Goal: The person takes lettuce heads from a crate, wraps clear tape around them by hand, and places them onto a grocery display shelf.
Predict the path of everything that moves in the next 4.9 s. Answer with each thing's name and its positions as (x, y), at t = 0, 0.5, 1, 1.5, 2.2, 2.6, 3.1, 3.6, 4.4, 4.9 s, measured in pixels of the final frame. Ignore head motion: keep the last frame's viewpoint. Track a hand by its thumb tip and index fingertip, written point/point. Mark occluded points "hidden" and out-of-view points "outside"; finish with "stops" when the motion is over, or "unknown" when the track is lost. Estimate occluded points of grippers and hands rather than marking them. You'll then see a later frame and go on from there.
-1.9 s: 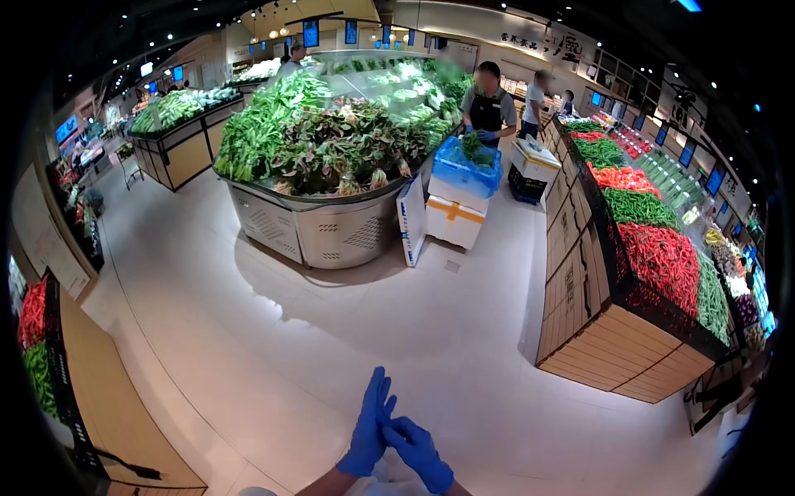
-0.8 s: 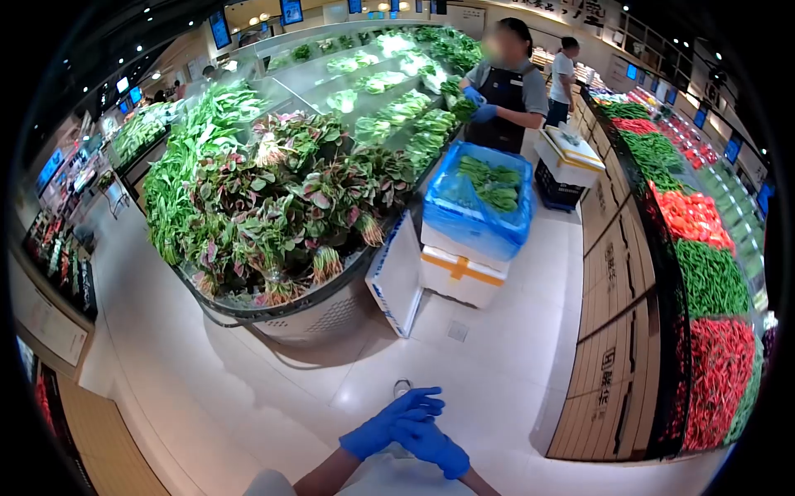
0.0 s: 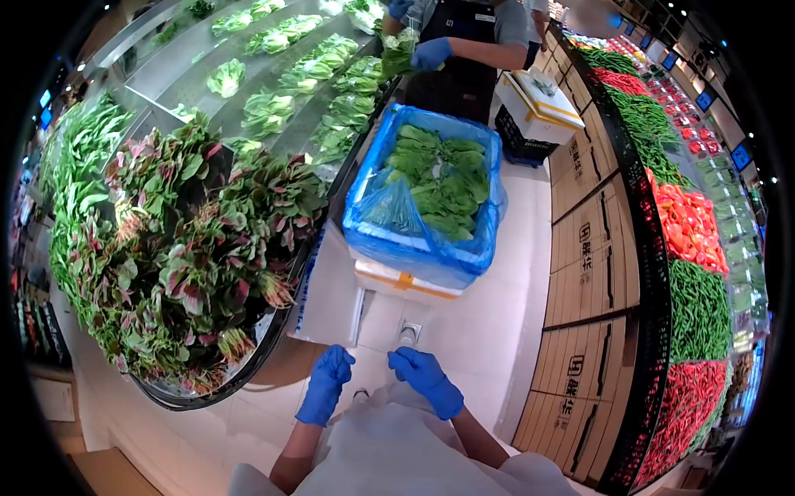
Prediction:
blue plastic crate liner: (426, 196) (427, 186) (425, 188) (423, 183) (423, 182) (423, 180) (423, 180) (423, 180) (429, 180) (427, 188)
left hand: (341, 352)/(348, 362) (386, 271)/(385, 266) (385, 243)/(394, 240) (353, 223)/(348, 229) (343, 222)/(336, 227) (338, 232)/(336, 235) (339, 253)/(341, 258) (350, 231)/(355, 235) (378, 193)/(366, 192) (358, 187)/(355, 191)
right hand: (392, 358)/(391, 365) (441, 246)/(452, 235) (404, 265)/(388, 252) (452, 255)/(449, 260) (480, 266)/(477, 271) (481, 278)/(479, 282) (506, 293)/(504, 296) (487, 242)/(490, 244) (503, 240)/(501, 244) (487, 210)/(486, 213)

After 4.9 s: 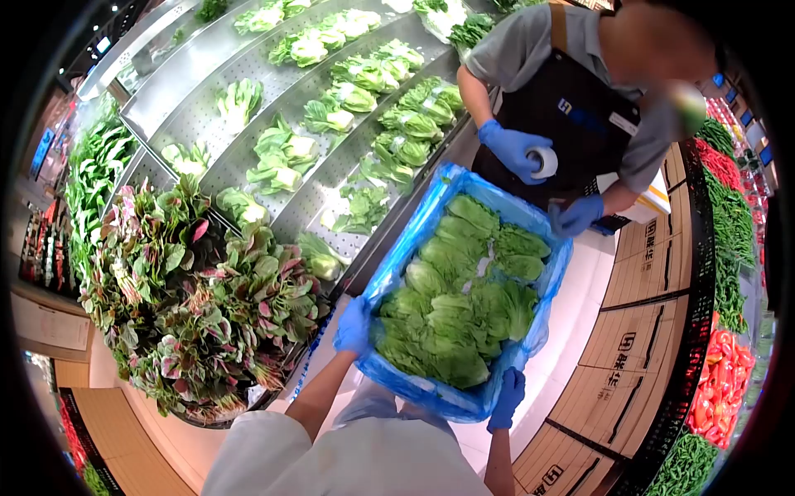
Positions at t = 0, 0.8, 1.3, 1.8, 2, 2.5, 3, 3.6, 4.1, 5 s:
left hand: (366, 305)/(364, 305) (370, 347)/(362, 339) (340, 345)/(335, 351) (327, 350)/(331, 353) (352, 352)/(349, 344) (344, 333)/(343, 329) (358, 342)/(359, 336) (357, 347)/(360, 345) (368, 342)/(371, 341) (375, 334)/(379, 332)
right hand: (509, 372)/(509, 369) (391, 356)/(391, 353) (411, 377)/(410, 376) (433, 394)/(430, 394) (437, 388)/(433, 389) (441, 370)/(438, 369) (410, 337)/(413, 332) (370, 350)/(373, 314) (381, 347)/(389, 316) (422, 346)/(432, 328)

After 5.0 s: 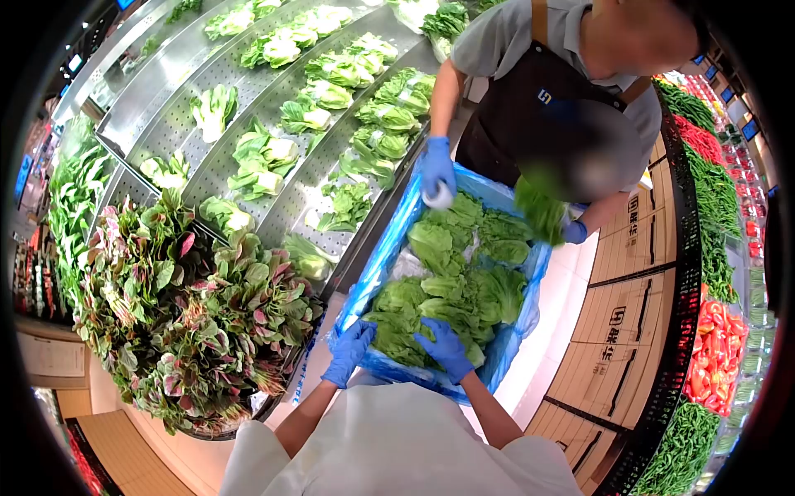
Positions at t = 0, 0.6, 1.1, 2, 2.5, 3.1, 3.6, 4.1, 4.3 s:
green lettuce head: (390, 332) (390, 332) (390, 332) (399, 333) (407, 337) (396, 307) (375, 295) (362, 306) (347, 294)
roll of clear tape: (437, 195) (449, 317) (436, 325) (454, 355) (471, 354) (496, 347) (486, 329) (446, 330) (413, 332)
left hand: (370, 330)/(374, 328) (390, 334)/(394, 330) (410, 340)/(404, 313) (380, 341)/(392, 307) (382, 350)/(396, 315) (376, 327)/(386, 325) (375, 342)/(383, 317) (401, 354)/(396, 330) (374, 347)/(366, 322)
right hand: (417, 338)/(425, 319) (456, 318)/(466, 311) (441, 325)/(437, 318) (453, 357)/(458, 350) (482, 356)/(477, 344) (517, 347)/(506, 337) (519, 332)/(509, 320) (465, 349)/(460, 333) (423, 356)/(429, 334)

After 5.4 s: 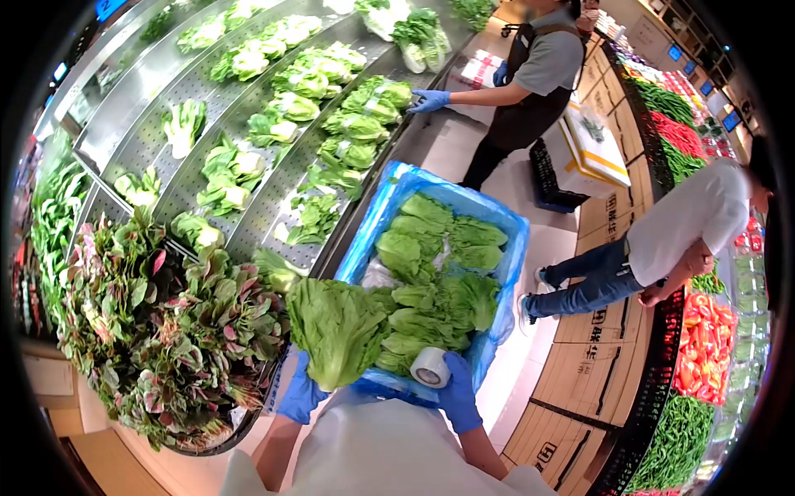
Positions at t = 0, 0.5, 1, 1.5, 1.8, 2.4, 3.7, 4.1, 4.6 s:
green lettuce head: (338, 330) (313, 328) (289, 326) (314, 325) (342, 323) (338, 320) (257, 293) (289, 287) (282, 286)
roll of clear tape: (431, 368) (430, 378) (434, 383) (434, 377) (422, 371) (398, 340) (298, 327) (328, 324) (322, 315)
right hand: (440, 363)/(440, 356) (445, 354)/(436, 358) (442, 361)/(428, 362) (446, 351)/(434, 357) (439, 355)/(431, 353) (400, 352)/(409, 314) (328, 352)/(316, 326) (325, 318)/(329, 309) (334, 339)/(337, 332)

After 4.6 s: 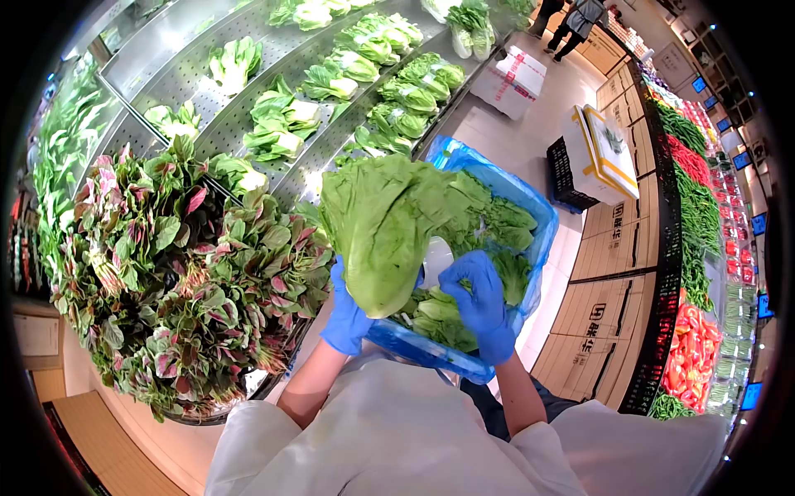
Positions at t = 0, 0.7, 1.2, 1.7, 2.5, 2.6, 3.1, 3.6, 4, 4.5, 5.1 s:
green lettuce head: (385, 231) (446, 260) (473, 271) (461, 267) (448, 251) (452, 258) (439, 272) (459, 236) (464, 237) (472, 259) (494, 254)
roll of clear tape: (435, 262) (509, 296) (496, 321) (491, 313) (516, 323) (515, 323) (504, 324) (489, 296) (526, 317) (495, 318) (510, 321)
left hand: (337, 251)/(379, 229) (419, 274)/(452, 262) (459, 300)/(448, 273) (458, 306)/(431, 286) (439, 287)/(427, 262) (440, 295)/(432, 272) (423, 305)/(441, 285) (443, 276)/(456, 256) (458, 278)/(445, 245) (459, 299)/(445, 266) (492, 278)/(471, 241)
right hand: (444, 287)/(451, 279) (510, 311)/(516, 294) (498, 318)/(501, 310) (487, 308)/(493, 304) (519, 323)/(519, 293) (529, 311)/(511, 300) (508, 325)/(498, 311) (495, 310)/(497, 293) (523, 324)/(524, 311) (492, 314)/(498, 304) (519, 321)/(508, 312)

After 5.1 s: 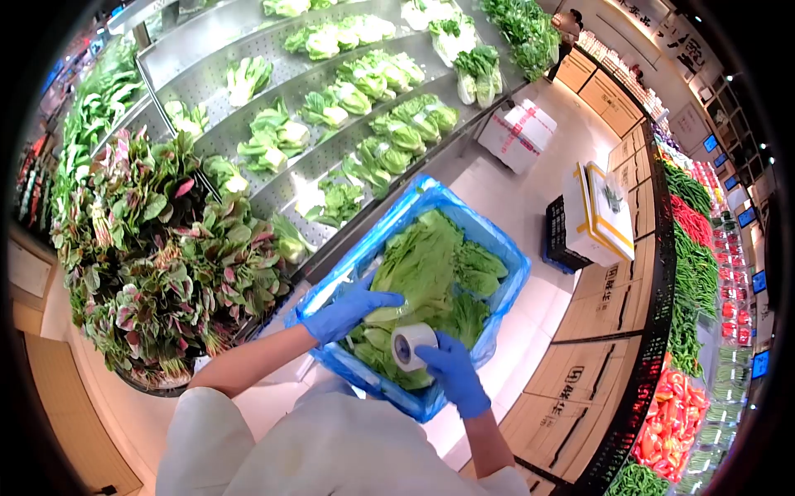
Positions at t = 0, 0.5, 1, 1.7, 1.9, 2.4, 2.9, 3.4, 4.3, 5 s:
green lettuce head: (412, 278) (456, 325) (468, 344) (468, 380) (484, 392) (507, 346) (487, 318) (511, 311) (631, 325) (609, 186)
roll of clear tape: (414, 347) (431, 388) (418, 397) (439, 339) (456, 318) (526, 287) (505, 241) (535, 375) (588, 309) (607, 151)
left hand: (402, 299)/(395, 263) (438, 339)/(433, 313) (463, 358)/(432, 326) (439, 403)/(445, 357) (443, 409)/(475, 361) (470, 379)/(501, 295) (453, 344)/(483, 266) (484, 346)/(477, 315) (621, 334)/(610, 315) (606, 185)/(593, 188)
right hand: (420, 348)/(416, 338) (429, 396)/(426, 377) (415, 413)/(418, 382) (460, 343)/(431, 326) (485, 317)/(459, 294) (533, 317)/(506, 244) (503, 275)/(479, 205) (528, 407)/(538, 338) (592, 332)/(587, 314) (619, 159)/(601, 157)

